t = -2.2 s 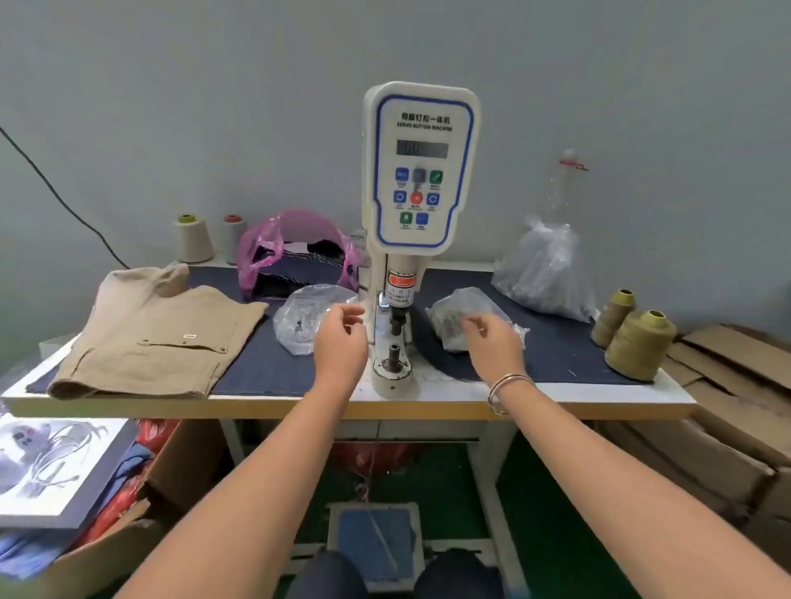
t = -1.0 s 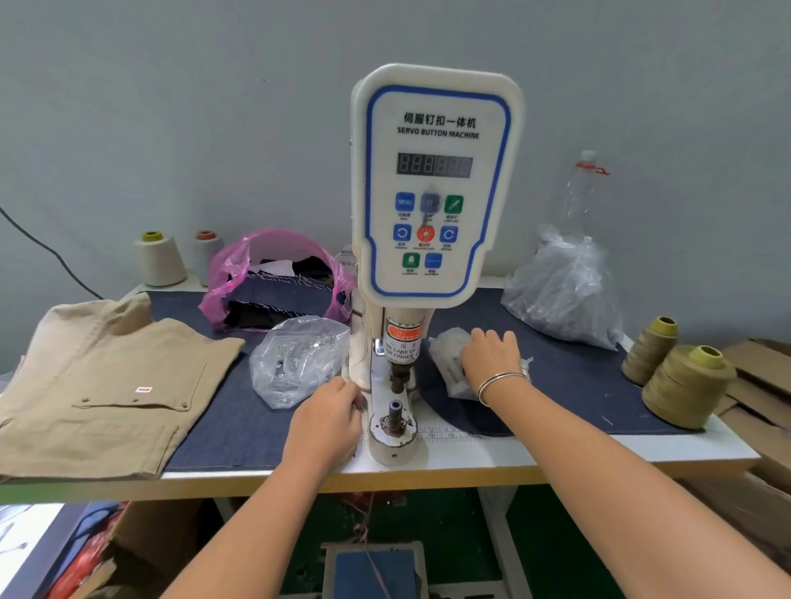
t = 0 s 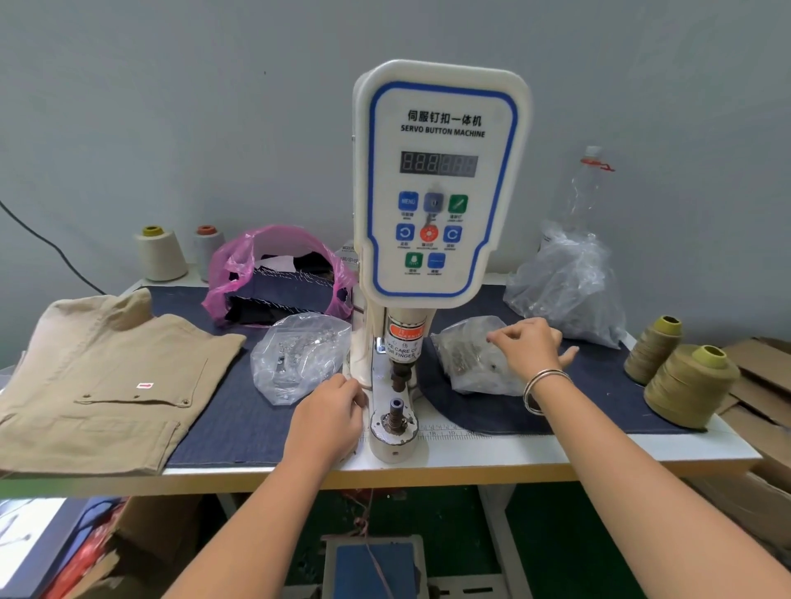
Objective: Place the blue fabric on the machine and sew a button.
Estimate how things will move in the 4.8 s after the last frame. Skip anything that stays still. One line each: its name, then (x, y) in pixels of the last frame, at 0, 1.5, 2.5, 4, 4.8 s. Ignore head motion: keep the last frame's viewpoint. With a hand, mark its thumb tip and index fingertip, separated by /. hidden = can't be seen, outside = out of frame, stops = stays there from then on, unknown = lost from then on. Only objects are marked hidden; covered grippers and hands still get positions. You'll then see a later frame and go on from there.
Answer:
left hand: (356, 397)/(361, 398) (354, 398)/(361, 400) (314, 371)/(324, 361) (321, 353)/(314, 357) (400, 401)/(403, 402)
right hand: (487, 333)/(487, 346) (398, 389)/(395, 392) (432, 397)/(409, 382) (444, 391)/(428, 387) (444, 392)/(428, 385)

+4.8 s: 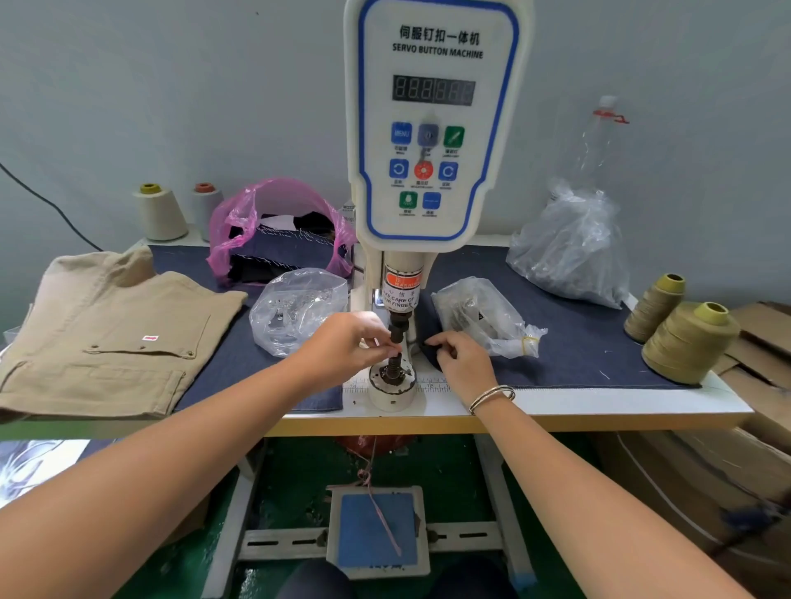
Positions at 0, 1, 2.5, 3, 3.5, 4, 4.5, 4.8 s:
beige shorts: (116, 336) (97, 324) (126, 334) (126, 334) (126, 334) (128, 337) (88, 273) (163, 357)
blue fabric strip: (282, 248) (282, 248) (301, 251) (266, 240) (284, 387) (321, 405) (295, 394) (299, 356)
left hand: (398, 353)/(400, 353) (177, 347)/(158, 356) (292, 255)/(292, 236) (263, 208)/(267, 211) (294, 367)/(289, 367) (247, 312)/(236, 321) (101, 136)/(113, 148) (235, 199)/(253, 202)
right hand: (442, 348)/(427, 341) (442, 350)/(426, 343) (439, 361)/(426, 352) (430, 361)/(412, 359) (299, 353)/(296, 341) (320, 369)/(325, 356) (285, 365)/(258, 348) (282, 303)/(250, 271)

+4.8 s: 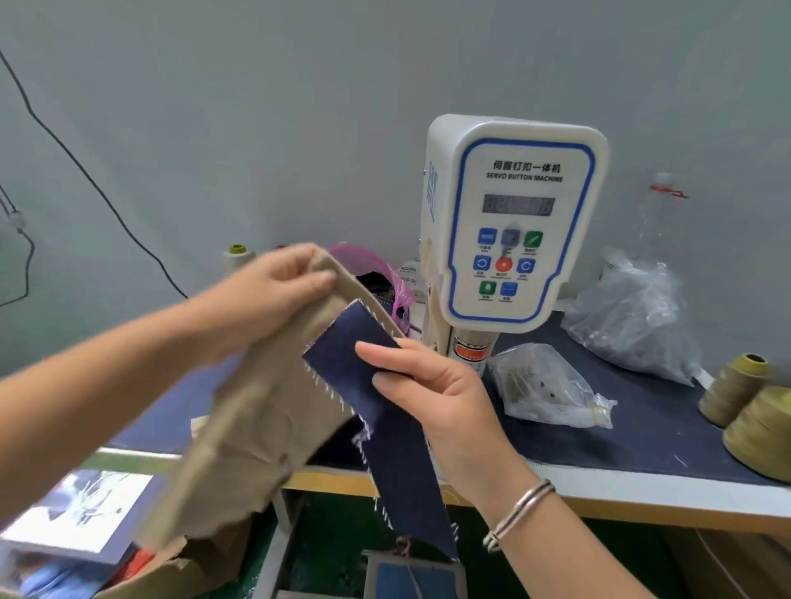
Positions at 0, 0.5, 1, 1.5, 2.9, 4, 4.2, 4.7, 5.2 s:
beige shorts: (266, 414) (292, 471) (288, 493) (258, 471) (466, 528) (488, 523) (474, 518) stops
blue fabric strip: (389, 426) (363, 411) (345, 419) (296, 380) (462, 433) (498, 430) (488, 423) (491, 428) (495, 429)
left hand: (334, 279)/(348, 281) (332, 365)/(321, 368) (326, 392)/(318, 385) (245, 350)/(229, 337) (393, 422)/(393, 425) (440, 428)/(442, 434) (426, 414)/(437, 418) stops
right hand: (372, 374)/(354, 347) (341, 375)/(339, 338) (326, 377)/(328, 357) (348, 409)/(367, 403) (524, 417)/(515, 434) (566, 414)/(548, 411) (554, 418)/(531, 426) (560, 421)/(538, 429) (566, 420)/(546, 428)

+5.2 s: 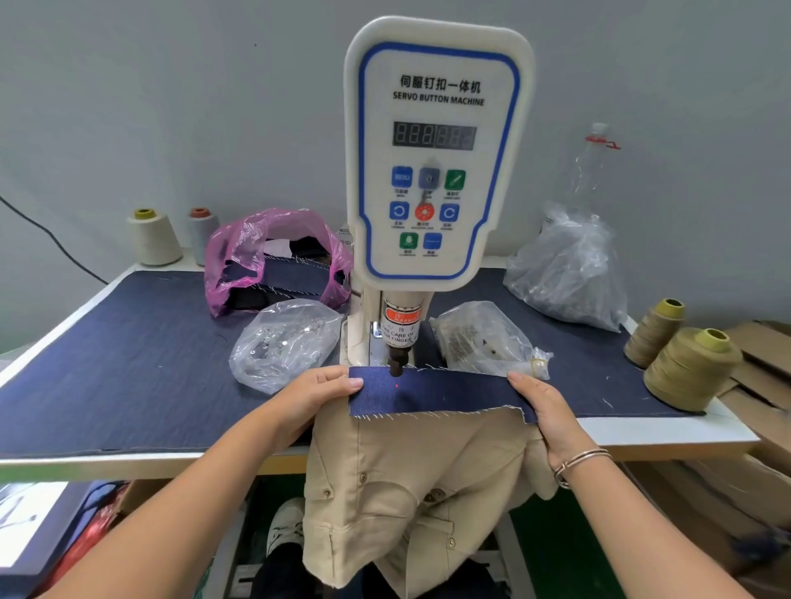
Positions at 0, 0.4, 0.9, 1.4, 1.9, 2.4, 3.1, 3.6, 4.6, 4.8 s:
beige shorts: (418, 484) (424, 483) (427, 485) (427, 486) (432, 513) (338, 490) (327, 495) stops
blue fabric strip: (435, 392) (441, 390) (446, 390) (444, 392) (380, 450) (298, 392) (328, 395) stops
clear knotted bag of buttons: (484, 340) (484, 340) (484, 340) (484, 340) (484, 340) (484, 340) (471, 343) (467, 339) stops
small brass button: hidden hidden hidden (391, 388) (314, 473) (231, 441) (211, 439) stops
left hand: (362, 383)/(373, 387) (368, 384)/(362, 397) (372, 386)/(354, 396) (372, 391)/(359, 397) (386, 413)/(401, 414) (325, 367)/(320, 381) (323, 389)/(315, 395) stops
right hand: (505, 376)/(486, 385) (511, 371)/(492, 376) (517, 369)/(499, 370) (515, 372)/(495, 374) (412, 401)/(433, 430) (509, 324)/(505, 333) (504, 341)/(498, 339) (480, 337)/(478, 345) (481, 337)/(477, 336) (477, 334)/(481, 344)

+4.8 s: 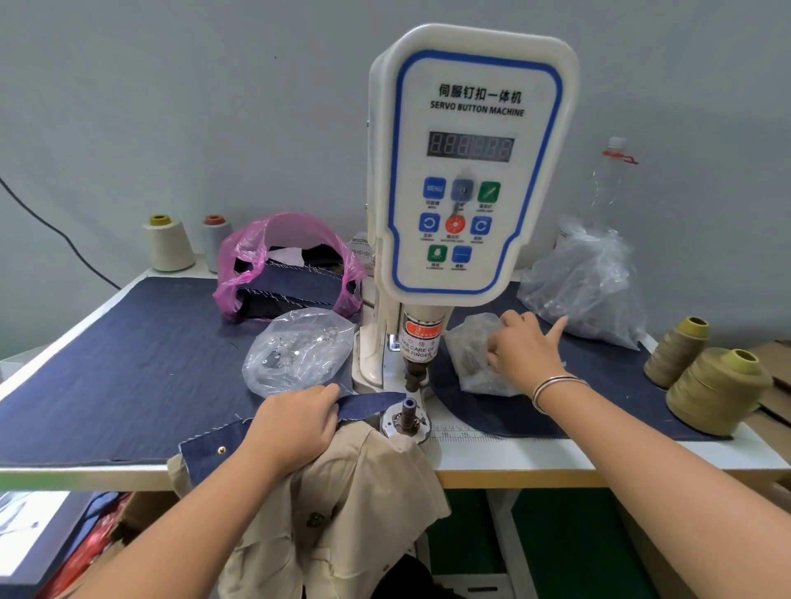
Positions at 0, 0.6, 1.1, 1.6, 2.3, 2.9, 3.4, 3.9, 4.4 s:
beige shorts: (336, 513) (334, 514) (333, 516) (322, 517) (319, 508) (311, 504) (322, 506) (325, 502) (328, 500)
blue fabric strip: (342, 408) (344, 411) (344, 411) (343, 411) (219, 455) stops
clear knotted bag of buttons: (477, 354) (498, 359) stops
round clear bag of fasteners: (298, 352) (298, 352) (298, 352) (298, 352) (298, 349) (287, 349) (308, 337) (316, 335) (316, 336)
left hand: (336, 400)/(329, 404) (338, 403)/(329, 408) (338, 403)/(327, 408) (336, 406)/(328, 413) (323, 409)/(325, 406) (309, 424)/(303, 436) (331, 405)/(317, 417) (336, 401)/(334, 401) (335, 402)/(334, 401)
right hand: (492, 349)/(497, 359) (411, 387)/(409, 397) (412, 387)/(401, 396) (405, 411)/(376, 411) (277, 359)/(272, 354) (267, 356)/(261, 354) (291, 339)/(302, 327) (319, 339)/(313, 332) (322, 342)/(316, 330)

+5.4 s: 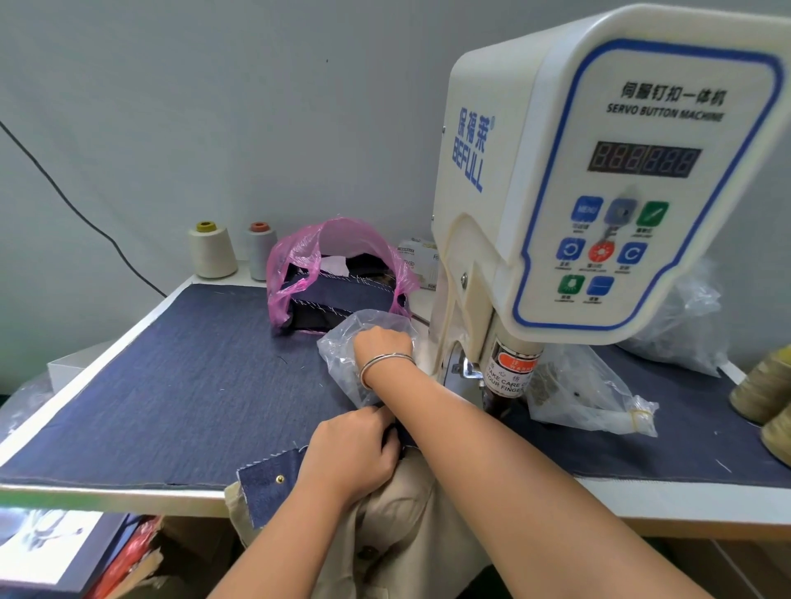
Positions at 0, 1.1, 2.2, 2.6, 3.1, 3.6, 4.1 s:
beige shorts: (389, 537) (396, 547) (393, 557) (395, 558) (393, 589) (455, 568) (464, 548)
blue fabric strip: (269, 483) (400, 434) (402, 435) (400, 436) (403, 492) (426, 465) (424, 449)
small brass button: (279, 478) (278, 478) (278, 477) (291, 480) (310, 483) (331, 487) (341, 489)
left hand: (396, 428)/(391, 427) (394, 425)/(380, 430) (393, 423)/(381, 430) (389, 427)/(384, 441) (431, 463)/(435, 478) (446, 445)/(429, 457) (445, 427)/(435, 444)
right hand: (372, 364)/(366, 345) (493, 448)/(479, 445) (481, 429)/(477, 432) (499, 430)/(494, 427) (449, 477)/(480, 518) (503, 442)/(502, 458) (498, 420)/(518, 448)

